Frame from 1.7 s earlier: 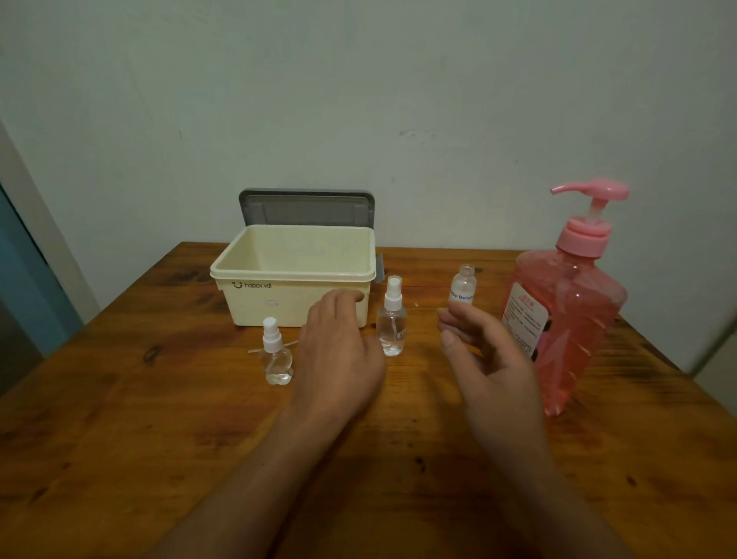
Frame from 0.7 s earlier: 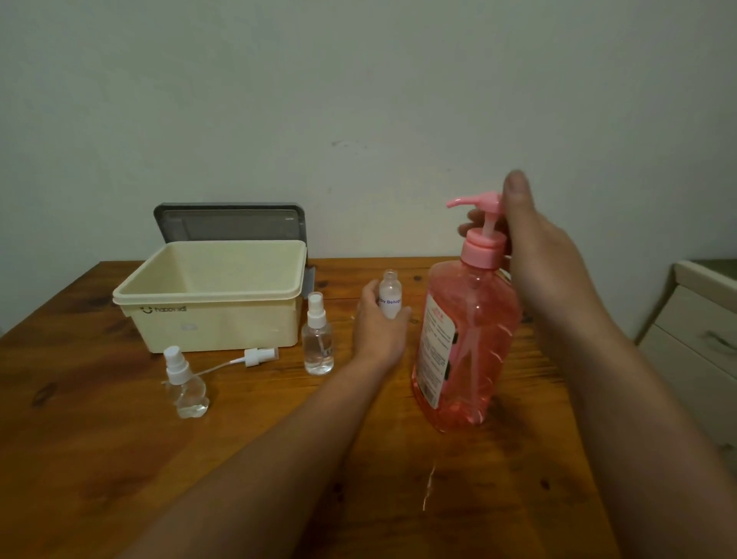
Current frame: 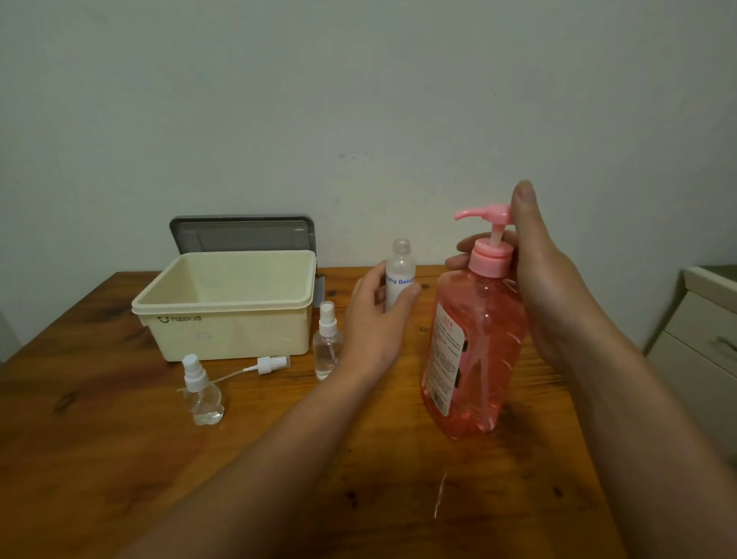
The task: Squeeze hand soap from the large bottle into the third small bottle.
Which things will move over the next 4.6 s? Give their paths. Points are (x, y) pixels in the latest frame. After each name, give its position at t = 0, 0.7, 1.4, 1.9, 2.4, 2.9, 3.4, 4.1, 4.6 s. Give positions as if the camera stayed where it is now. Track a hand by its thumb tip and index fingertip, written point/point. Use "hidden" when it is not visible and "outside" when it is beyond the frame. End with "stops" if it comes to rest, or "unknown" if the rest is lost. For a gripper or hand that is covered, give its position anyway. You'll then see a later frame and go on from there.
small clear bottle with white and blue label: (400, 279) (428, 258) (423, 258) (423, 257) (423, 257) (426, 258) (425, 259) (425, 268) (425, 269)
left hand: (415, 281)/(395, 255) (445, 268)/(432, 231) (436, 265)/(428, 235) (444, 272)/(429, 234) (445, 269)/(427, 232) (446, 271)/(427, 234) (444, 271)/(426, 235) (448, 277)/(428, 243) (448, 289)/(430, 246)
right hand: (522, 186)/(455, 243) (507, 193)/(456, 256) (494, 194)/(459, 259) (495, 193)/(458, 257) (493, 196)/(456, 256) (492, 196)/(459, 258) (493, 200)/(458, 255) (493, 214)/(463, 256) (490, 215)/(462, 257)

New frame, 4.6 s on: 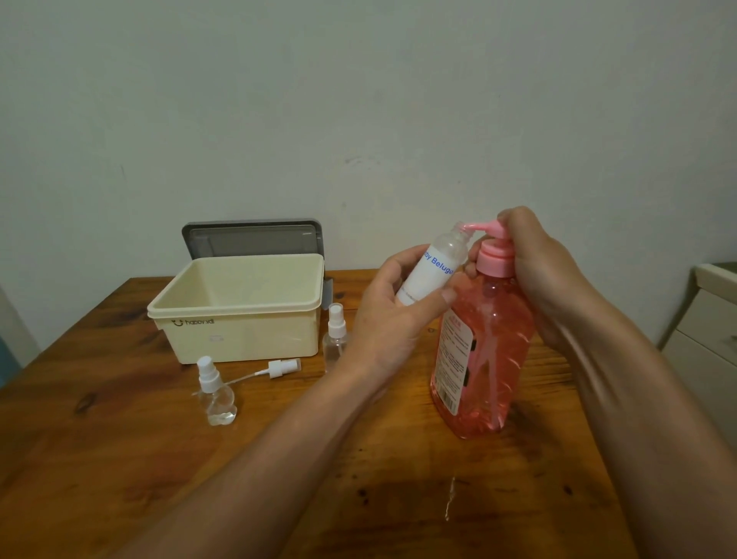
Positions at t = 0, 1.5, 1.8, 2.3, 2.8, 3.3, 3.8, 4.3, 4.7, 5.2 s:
small clear bottle with white and blue label: (432, 270) (436, 277) (438, 274) (441, 271) (438, 273) (439, 271) (434, 264) (428, 259) (424, 254) (423, 253)
left hand: (454, 289)/(436, 247) (415, 254)/(450, 256) (417, 253)/(449, 255) (426, 262)/(444, 255) (421, 256)/(449, 261) (422, 258)/(442, 252) (445, 267)/(436, 246) (444, 274)/(425, 240) (437, 257)/(428, 237) (435, 257)/(426, 238)

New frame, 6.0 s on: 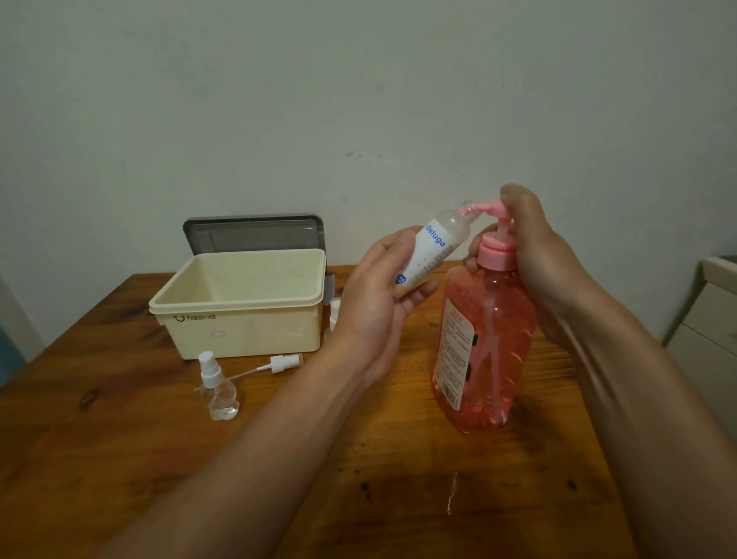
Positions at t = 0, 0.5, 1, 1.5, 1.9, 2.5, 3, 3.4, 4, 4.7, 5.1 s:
small clear bottle with white and blue label: (430, 249) (431, 248) (430, 253) (429, 258) (430, 257) (429, 261) (430, 261) (432, 256) (433, 259) stops
left hand: (411, 238)/(424, 234) (412, 240)/(426, 234) (414, 243)/(429, 237) (412, 247)/(430, 241) (414, 247)/(432, 242) (414, 249)/(430, 245) (415, 250)/(433, 246) (416, 248)/(434, 245) (417, 252)/(435, 250) stops
right hand: (498, 190)/(468, 251) (497, 192)/(468, 251) (498, 199)/(470, 251) (496, 202)/(470, 251) (500, 201)/(471, 251) (502, 204)/(472, 250) (500, 205)/(472, 252) (500, 193)/(469, 253) (501, 200)/(470, 250) stops

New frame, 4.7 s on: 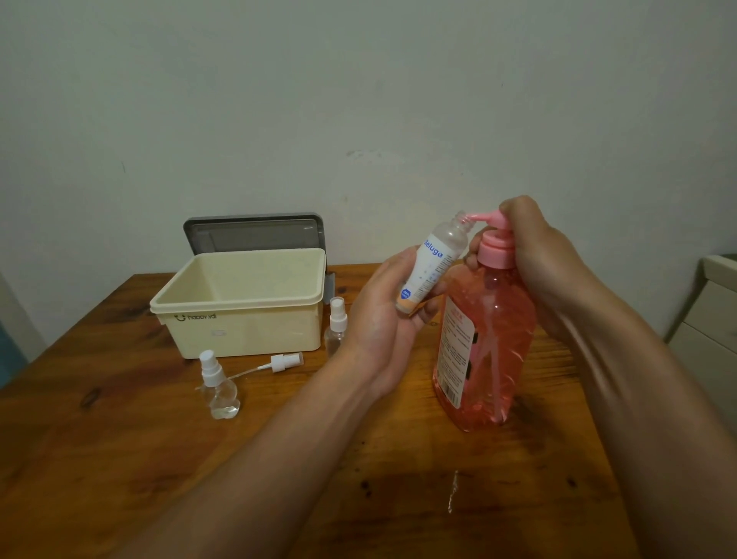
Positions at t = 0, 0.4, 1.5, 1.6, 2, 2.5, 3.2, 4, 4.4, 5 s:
small clear bottle with white and blue label: (431, 264) (434, 262) (432, 263) (432, 264) (436, 261) (434, 260) (428, 263) (380, 299) (350, 307) (340, 326)
left hand: (415, 253)/(433, 251) (417, 252)/(436, 252) (415, 254)/(437, 253) (414, 256)/(435, 254) (415, 253)/(438, 253) (414, 253)/(436, 253) (411, 256)/(441, 259) (365, 292)/(394, 291) (331, 303)/(363, 298) (325, 322)/(359, 310)
right hand: (500, 203)/(470, 250) (501, 200)/(471, 249) (500, 202)/(470, 248) (499, 204)/(470, 248) (502, 200)/(472, 247) (501, 201)/(471, 247) (500, 180)/(467, 249) (503, 155)/(482, 175) (425, 184)/(430, 145) (316, 324)/(330, 294)

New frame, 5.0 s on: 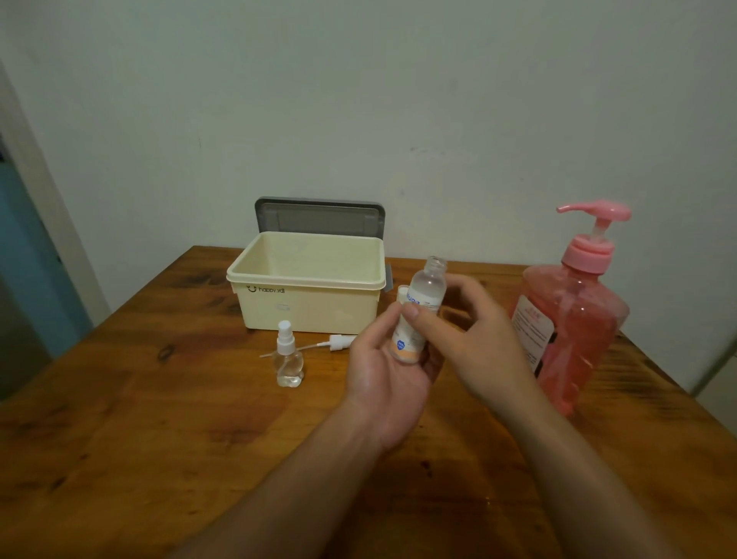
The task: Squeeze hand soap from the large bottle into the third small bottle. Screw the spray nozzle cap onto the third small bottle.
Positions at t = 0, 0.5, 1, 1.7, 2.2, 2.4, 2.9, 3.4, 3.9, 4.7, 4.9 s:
small clear bottle with white and blue label: (419, 311) (426, 312) (437, 319) (436, 333) (436, 337) (434, 339) (425, 346) (417, 356) (417, 358) (415, 361) (412, 363)
white spray nozzle cap with dip tube: (335, 342) (335, 342) hidden hidden hidden hidden (376, 259) (396, 211) (408, 211) (424, 312) (420, 311)
left hand: (402, 306)/(433, 299) (399, 309)/(429, 310) (378, 342)/(381, 316) (364, 349)/(369, 326) (364, 335)/(373, 320) (366, 322)/(377, 299) (385, 252)/(383, 226) (396, 196)/(391, 166) (409, 199)/(405, 169) (425, 304)/(431, 275) (418, 306)/(424, 272)
right hand: (403, 306)/(415, 280) (410, 312)/(416, 291) (425, 323)/(430, 296) (426, 337)/(429, 309) (426, 343)/(428, 315) (420, 344)/(427, 318) (409, 350)/(415, 325) (400, 359)/(407, 333) (399, 360)/(406, 332) (398, 362)/(404, 341) (396, 363)/(401, 342)

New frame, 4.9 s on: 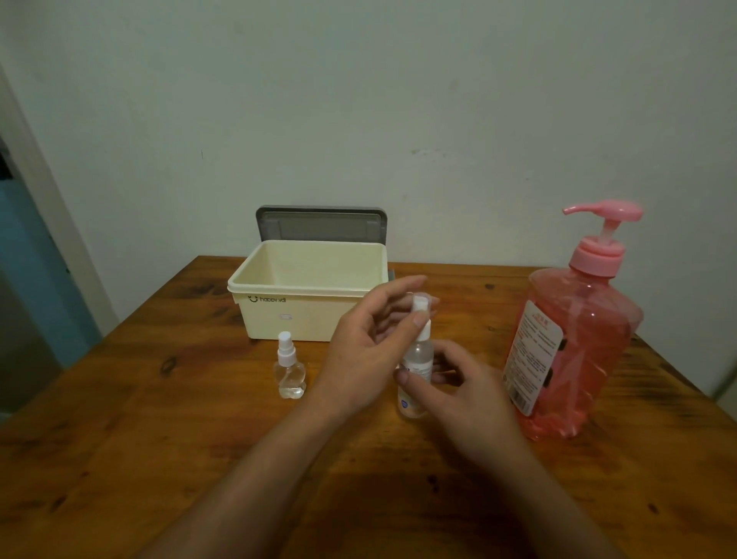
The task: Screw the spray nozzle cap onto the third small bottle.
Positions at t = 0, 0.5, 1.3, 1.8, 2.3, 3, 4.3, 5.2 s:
small clear bottle with white and blue label: (416, 373) (414, 374) (411, 379) (411, 380) (411, 380) (409, 383) (408, 385) (398, 382)
white spray nozzle cap with dip tube: (421, 320) (418, 318) (418, 321) (417, 322) (418, 323) (415, 325) (413, 326) (404, 321)
left hand: (419, 316)/(425, 280) (421, 333)/(418, 296) (427, 333)/(424, 308) (425, 329)/(430, 309) (420, 336)/(422, 303) (423, 334)/(430, 315) (419, 342)/(424, 315) (414, 334)/(414, 293)
right hand: (399, 374)/(403, 352) (399, 376)/(401, 350) (397, 379)/(397, 351) (398, 380)/(398, 357) (398, 381)/(399, 359) (395, 384)/(395, 357) (394, 385)/(392, 363) (386, 382)/(382, 359)

